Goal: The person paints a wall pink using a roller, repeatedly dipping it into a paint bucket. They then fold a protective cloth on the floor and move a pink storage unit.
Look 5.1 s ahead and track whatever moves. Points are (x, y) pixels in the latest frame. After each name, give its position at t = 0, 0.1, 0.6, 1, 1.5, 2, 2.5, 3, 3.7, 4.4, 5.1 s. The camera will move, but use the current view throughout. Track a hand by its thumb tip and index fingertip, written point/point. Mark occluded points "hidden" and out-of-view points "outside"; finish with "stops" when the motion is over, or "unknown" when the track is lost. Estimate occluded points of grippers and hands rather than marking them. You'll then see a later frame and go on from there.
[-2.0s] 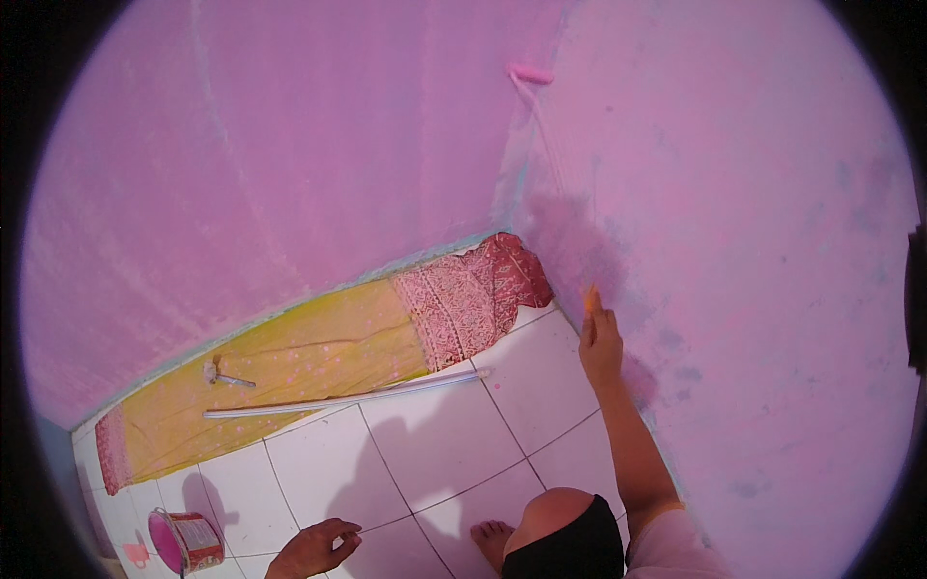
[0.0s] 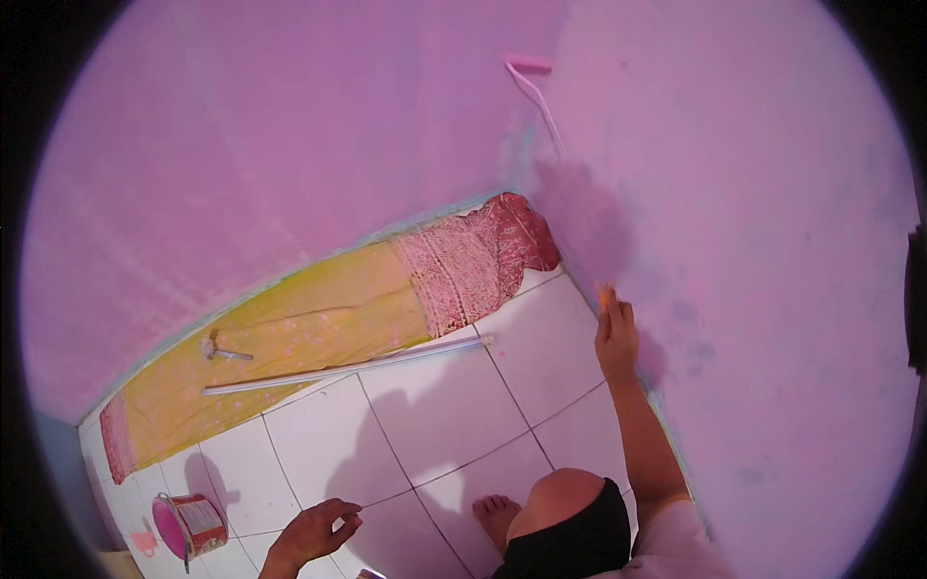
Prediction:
long paint roller with orange handle: (566, 181) (567, 179) (553, 230) (549, 246) (553, 223) (555, 255) (590, 179) (612, 91) (604, 24) (615, 28) (602, 65)
right hand: (602, 313)/(609, 287) (601, 305)/(606, 280) (597, 335)/(602, 311) (584, 342)/(588, 317) (592, 328)/(594, 304) (602, 338)/(601, 318) (639, 308)/(644, 286) (620, 246)/(611, 231) (630, 168)/(644, 135) (640, 171)/(651, 138) (625, 212)/(640, 177)

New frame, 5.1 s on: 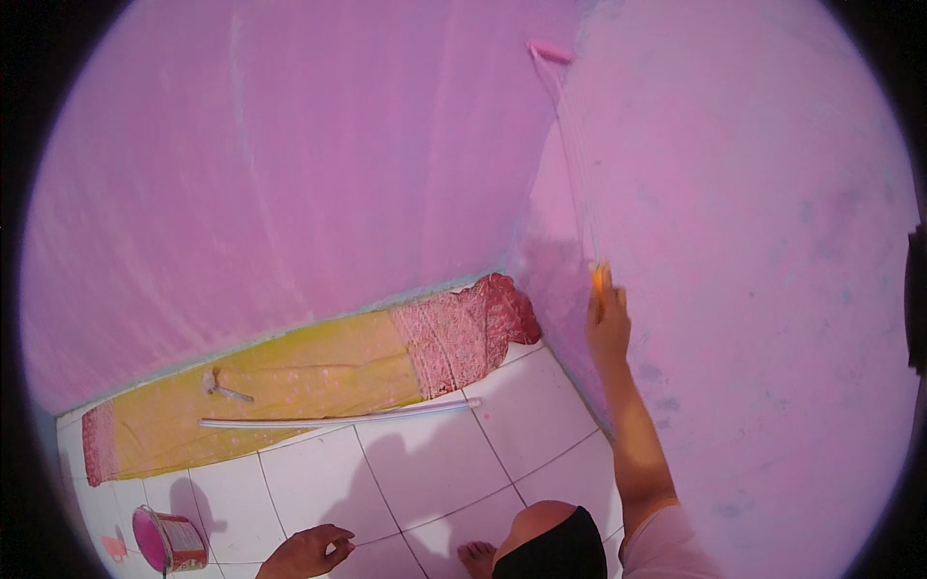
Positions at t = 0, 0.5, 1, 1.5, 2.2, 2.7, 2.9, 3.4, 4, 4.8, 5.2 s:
long paint roller with orange handle: (579, 168) (549, 260) (602, 147) (578, 161) outside (597, 135) (592, 160) (610, 24) (598, 51) (518, 331) (567, 228)
left hand: (355, 550)/(351, 540) (352, 550)/(351, 538) (350, 547)/(350, 539) (351, 543)/(353, 534) (357, 543)/(358, 534) (338, 533)/(340, 523) (332, 534)/(334, 526) (322, 536)/(324, 528) (318, 536)/(318, 528) (326, 544)/(323, 534) (332, 543)/(329, 533)
right hand: (594, 294)/(607, 265) (572, 381)/(582, 356) (617, 254)/(596, 249) (597, 264)/(581, 263) (669, 68)/(670, 64) (622, 253)/(627, 239) (617, 278)/(625, 259) (633, 137)/(643, 118) (623, 167)/(627, 149) (547, 414)/(554, 394) (591, 339)/(597, 320)

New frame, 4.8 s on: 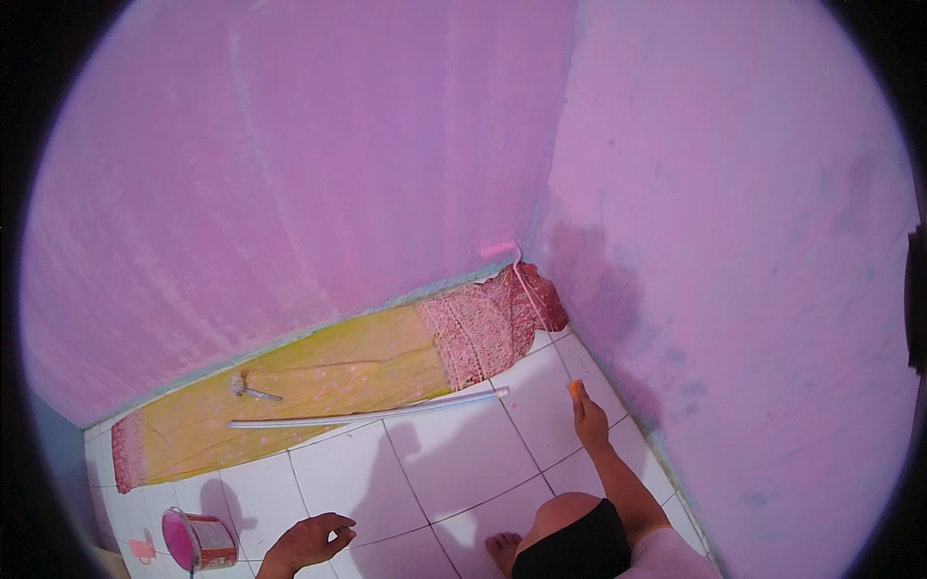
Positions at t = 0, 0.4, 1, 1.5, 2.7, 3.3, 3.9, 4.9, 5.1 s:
long paint roller with orange handle: (543, 318) (585, 210) (558, 312) (589, 112) (548, 90) (530, 221) outside (506, 115) (501, 31)
left hand: (353, 537)/(350, 527) (358, 537)/(356, 527) (356, 538)/(353, 528) (356, 537)/(353, 527) (320, 523)/(315, 514) (297, 531)/(292, 529) (298, 526)/(295, 525) stops
right hand: (576, 401)/(582, 380) (616, 322)/(621, 303) (591, 391)/(596, 374) (609, 239)/(618, 216) (574, 232)/(586, 206) (559, 346)/(568, 320) (569, 124)/(583, 101) (538, 266)/(549, 233) (533, 168)/(549, 131)

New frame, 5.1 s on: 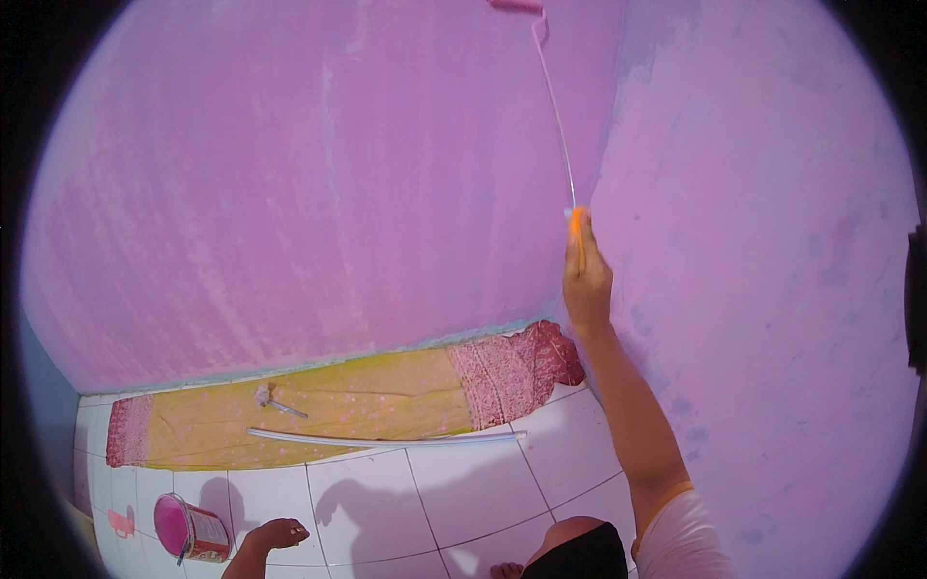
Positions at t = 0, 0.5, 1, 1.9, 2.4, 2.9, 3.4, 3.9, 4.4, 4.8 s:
long paint roller with orange handle: (559, 122) (539, 170) (525, 276) (531, 190) (509, 377) (520, 327) (508, 377) (499, 402) (546, 309) (529, 384)
right hand: (574, 239)/(589, 209) (547, 301)/(560, 271) (539, 398)/(548, 372) (540, 321)/(549, 293) (529, 468)/(536, 446) (531, 431)/(538, 408) (529, 469)/(535, 445) (516, 479)/(522, 458) (556, 419)/(563, 398) (550, 463)/(555, 443)

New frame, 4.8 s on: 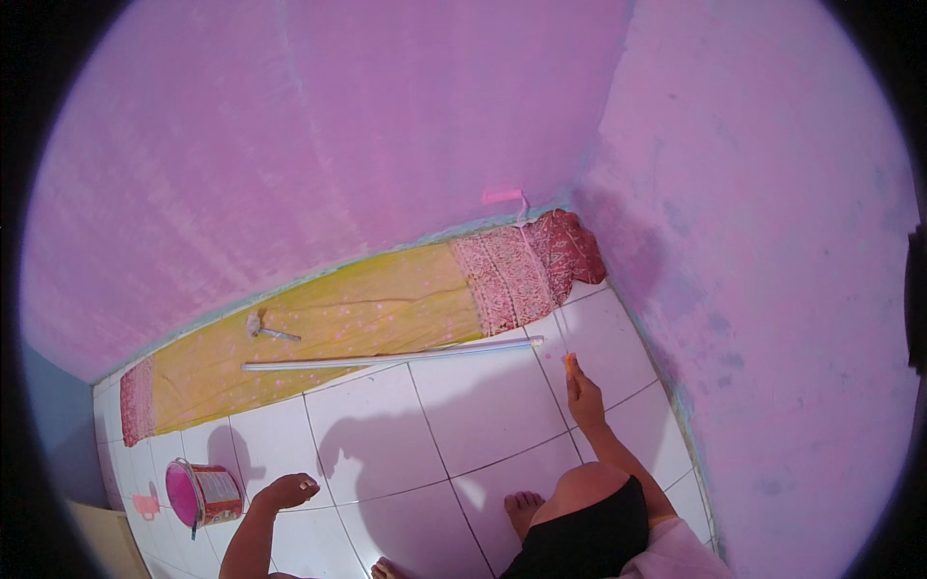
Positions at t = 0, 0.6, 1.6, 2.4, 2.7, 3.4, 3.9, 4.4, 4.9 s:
long paint roller with orange handle: (545, 282) (563, 226) (492, 161) (485, 203) (472, 89) (496, 121) (491, 19) outside (472, 212)
left hand: (317, 488)/(312, 487) (316, 488)/(311, 486) (318, 488)/(314, 485) (322, 482)/(318, 477) (322, 478)/(318, 473) (323, 477)/(319, 473) (326, 470)/(323, 466) (327, 466)/(324, 462) (320, 481)/(317, 477)
right hand: (570, 376)/(575, 353) (583, 343)/(590, 319) (518, 318)/(527, 283) (513, 345)/(524, 315) (494, 257)/(508, 215) (518, 283)/(526, 244) (519, 189)/(532, 144) (508, 27)/outside (498, 353)/(519, 313)

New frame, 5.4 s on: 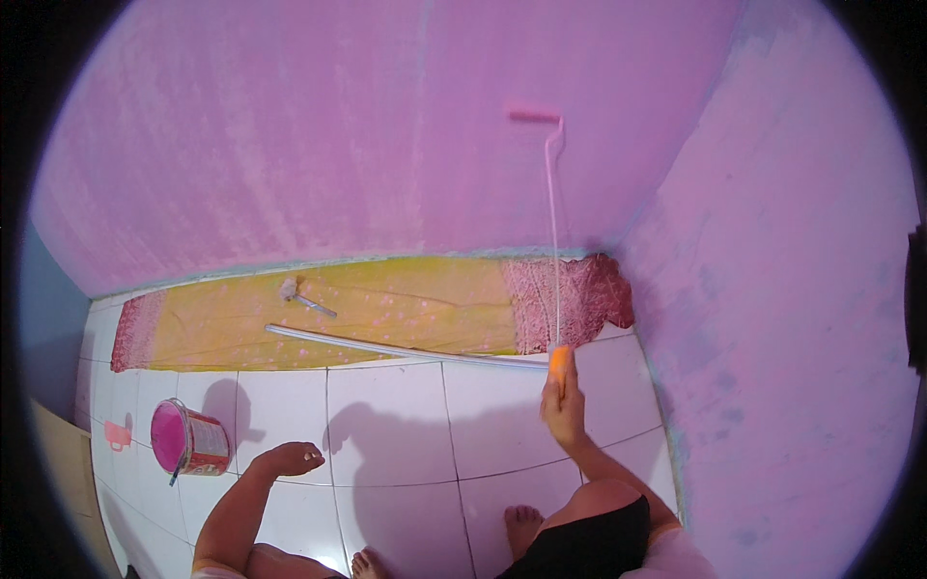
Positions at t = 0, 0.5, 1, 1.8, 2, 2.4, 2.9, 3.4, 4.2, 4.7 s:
long paint roller with orange handle: (556, 246) (535, 239) (551, 211) (498, 275) (499, 296) (555, 88) (488, 239) (495, 138) (504, 249) (505, 190)
left hand: (321, 461)/(317, 458) (324, 464)/(318, 460) (328, 459)/(322, 454) (325, 461)/(319, 457) (325, 459)/(320, 456) (328, 457)/(322, 453) (328, 464)/(322, 458) (329, 462)/(324, 457) (331, 461)/(327, 455) (361, 450)/(358, 445)
right hand: (552, 377)/(568, 351) (529, 368)/(552, 337) (551, 355)/(568, 325) (499, 399)/(517, 369) (509, 411)/(521, 385) (535, 243)/(554, 210) (483, 366)/(502, 340) (474, 290)/(484, 279) (506, 380)/(508, 381) (498, 338)/(507, 337)

